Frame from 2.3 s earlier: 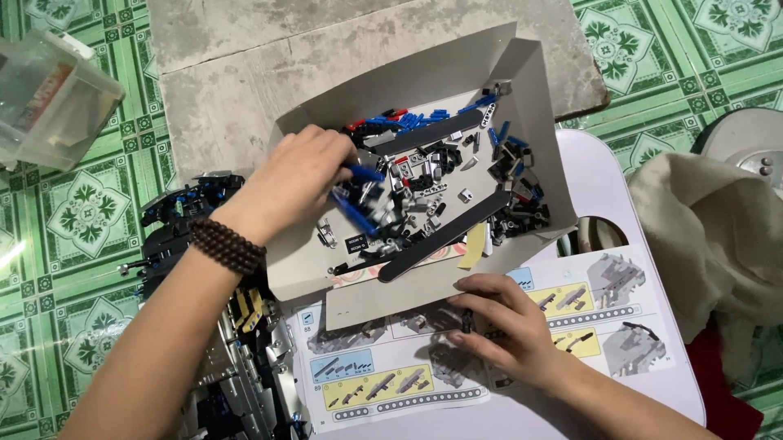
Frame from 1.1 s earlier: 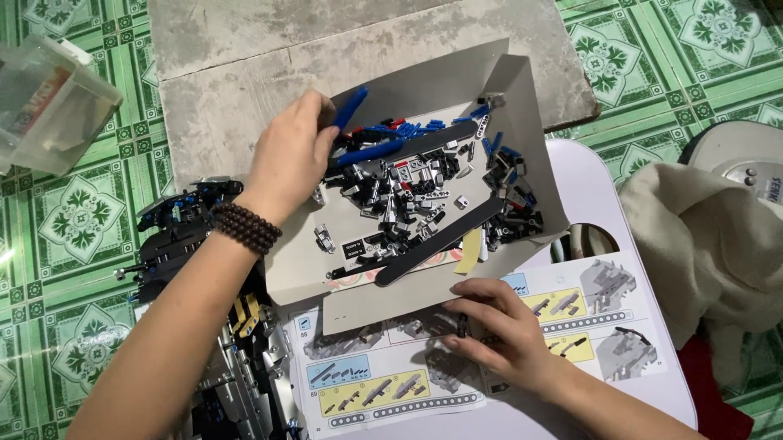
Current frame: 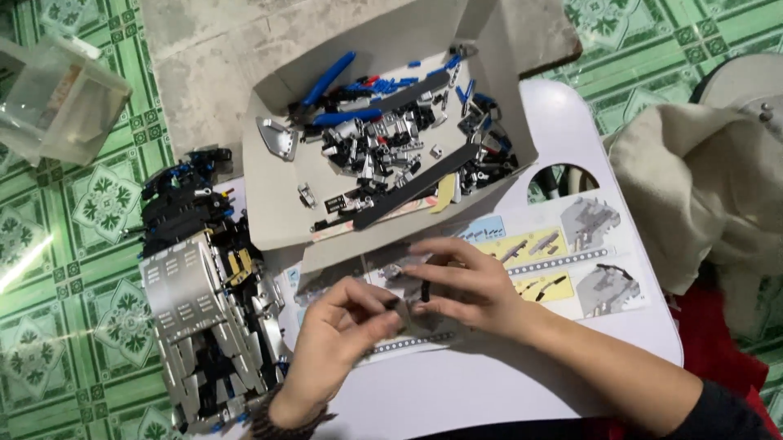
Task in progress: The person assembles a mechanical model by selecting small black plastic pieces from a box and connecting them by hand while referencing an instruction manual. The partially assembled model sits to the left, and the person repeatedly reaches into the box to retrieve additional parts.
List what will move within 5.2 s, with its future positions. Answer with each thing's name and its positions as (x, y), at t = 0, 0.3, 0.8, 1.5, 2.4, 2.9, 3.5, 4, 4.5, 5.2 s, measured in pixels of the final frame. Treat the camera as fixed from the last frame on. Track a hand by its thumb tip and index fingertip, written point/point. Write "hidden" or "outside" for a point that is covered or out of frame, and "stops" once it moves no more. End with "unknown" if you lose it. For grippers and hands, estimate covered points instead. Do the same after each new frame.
slim black plastic piece: (426, 291) (415, 316) (414, 313) (400, 324) (403, 312) (403, 307) (407, 317) (411, 325) stops
small flat black plate: (394, 306) (403, 314) (399, 318) (394, 323) (382, 310) (384, 305) (371, 309) (407, 326) stops
left hand: (395, 319)/(382, 313) (406, 326)/(396, 294) (392, 316)/(395, 295) (384, 309)/(397, 291) (354, 301)/(382, 270) (338, 312)/(370, 260) (368, 317)/(370, 291) (402, 336)/(405, 304) (400, 329)/(407, 338) (405, 334)/(412, 339)
right hand: (420, 304)/(409, 270) (415, 330)/(395, 300) (413, 327)/(395, 300) (396, 334)/(382, 308) (399, 326)/(384, 291) (398, 322)/(386, 286) (412, 400)/(378, 389) (406, 326)/(395, 299) (406, 346)/(388, 301) (409, 351)/(390, 307)

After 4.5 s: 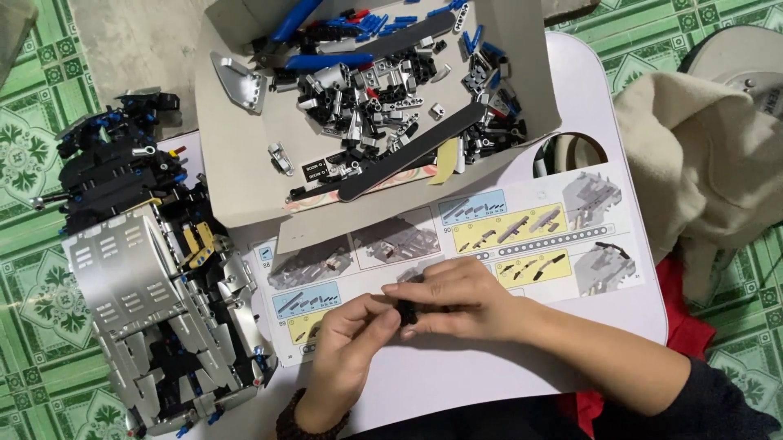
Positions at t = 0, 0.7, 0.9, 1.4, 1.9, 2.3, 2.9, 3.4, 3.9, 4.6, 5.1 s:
slim black plastic piece: (409, 313) (411, 316) (410, 317) (411, 319) (414, 323) (414, 336) hidden hidden (419, 341) (417, 261) (417, 258)
small flat black plate: (404, 312) (406, 315) (405, 317) (406, 318) (408, 322) (407, 338) hidden hidden (408, 346) (342, 209) (304, 131)
left hand: (396, 314)/(404, 324) (401, 319)/(408, 323) (400, 317)/(408, 328) (399, 320)/(407, 329) (403, 325)/(411, 334) (405, 332)/(405, 342) (451, 373)/(433, 385) (445, 370)/(420, 373) (408, 325)/(401, 335) (269, 204)/(283, 199) (273, 144)/(271, 144)
right hand: (406, 336)/(386, 287) (410, 342)/(388, 293) (409, 344)/(387, 295) (409, 346)/(389, 293) (412, 349)/(391, 296) (406, 349)/(399, 313) (453, 378)/(458, 383) (453, 373)/(424, 376) (424, 335)/(399, 313) (415, 269)/(404, 237) (401, 264)/(401, 234)

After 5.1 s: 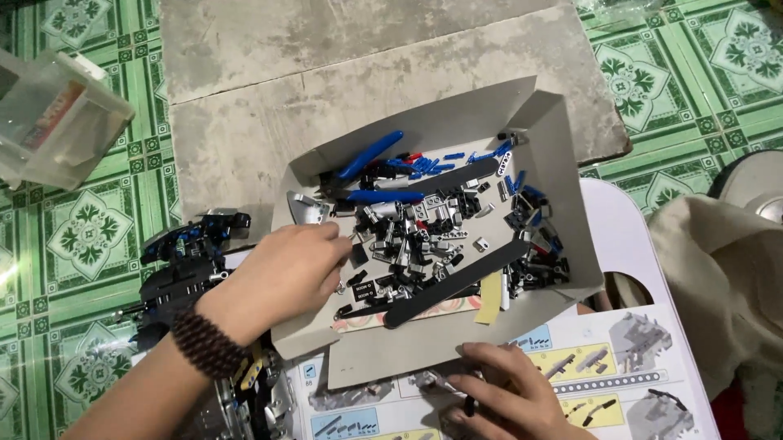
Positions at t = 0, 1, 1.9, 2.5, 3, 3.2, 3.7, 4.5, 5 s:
slim black plastic piece: (470, 405) (495, 398) outside outside outside outside outside outside (483, 388)
small black plastic piece: hidden hidden outside outside outside outside outside (473, 434) hidden
left hand: (334, 271)/(332, 269) (393, 239)/(375, 234) outside outside outside outside outside outside (359, 302)/(340, 309)
right hand: (453, 409)/(453, 374) (480, 416)/(478, 372) outside/(540, 429) outside outside/(504, 430) outside/(503, 435) outside/(488, 434) outside/(502, 435) (490, 401)/(490, 370)

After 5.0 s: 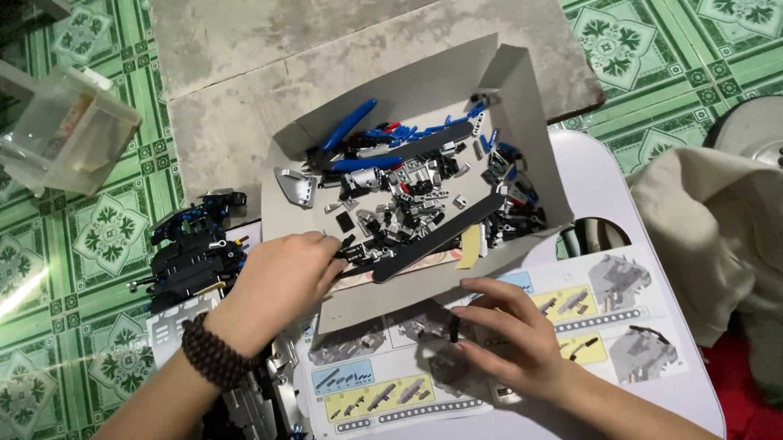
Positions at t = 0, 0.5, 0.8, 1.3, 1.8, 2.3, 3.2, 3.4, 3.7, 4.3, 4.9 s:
slim black plastic piece: (454, 329) (453, 317) (454, 316) (486, 271) (543, 325) (431, 411) hidden hidden hidden (427, 384) (423, 382)
small black connector: hidden hidden hidden (346, 221) (376, 299) (417, 407) (411, 368) (409, 359) (410, 360) (407, 384) (416, 389)
left hand: (342, 264)/(326, 272) (347, 196)/(339, 184) (319, 213)/(322, 202) (330, 269)/(345, 246) (353, 350)/(353, 342) (413, 405)/(425, 394) (404, 372)/(410, 359) (406, 365)/(408, 351) (405, 367)/(409, 354) (401, 393)/(404, 379) (411, 398)/(416, 385)
right hand: (462, 340)/(459, 311) (457, 332)/(457, 297) (460, 330)/(458, 296) (486, 286)/(492, 253) (517, 306)/(517, 310) (424, 436)/(410, 381) outside outside outside (438, 387)/(403, 373) (429, 389)/(403, 371)

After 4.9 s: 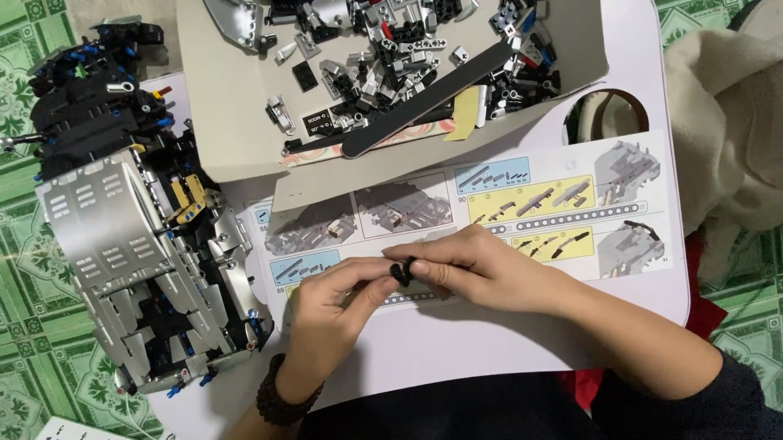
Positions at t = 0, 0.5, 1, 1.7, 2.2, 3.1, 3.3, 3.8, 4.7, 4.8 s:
small black connector: (399, 274) (397, 275) (396, 275) (396, 271) (392, 269) (365, 247) (371, 242) stops
left hand: (393, 282)/(399, 269) (392, 287)/(397, 272) (393, 286)/(395, 280) (393, 284)/(394, 274) (386, 280)/(390, 276) (360, 256)/(365, 246) (366, 250)/(369, 239) (372, 246)/(374, 236) (363, 246)/(367, 236) (369, 251)/(371, 237)
right hand: (416, 272)/(384, 254) (417, 267)/(374, 250) (415, 269)/(382, 262) (415, 270)/(373, 246) (410, 278)/(381, 258) (390, 302)/(384, 290) (397, 315)/(395, 309) (408, 308)/(393, 299) (451, 261)/(439, 260) (506, 212)/(493, 215)

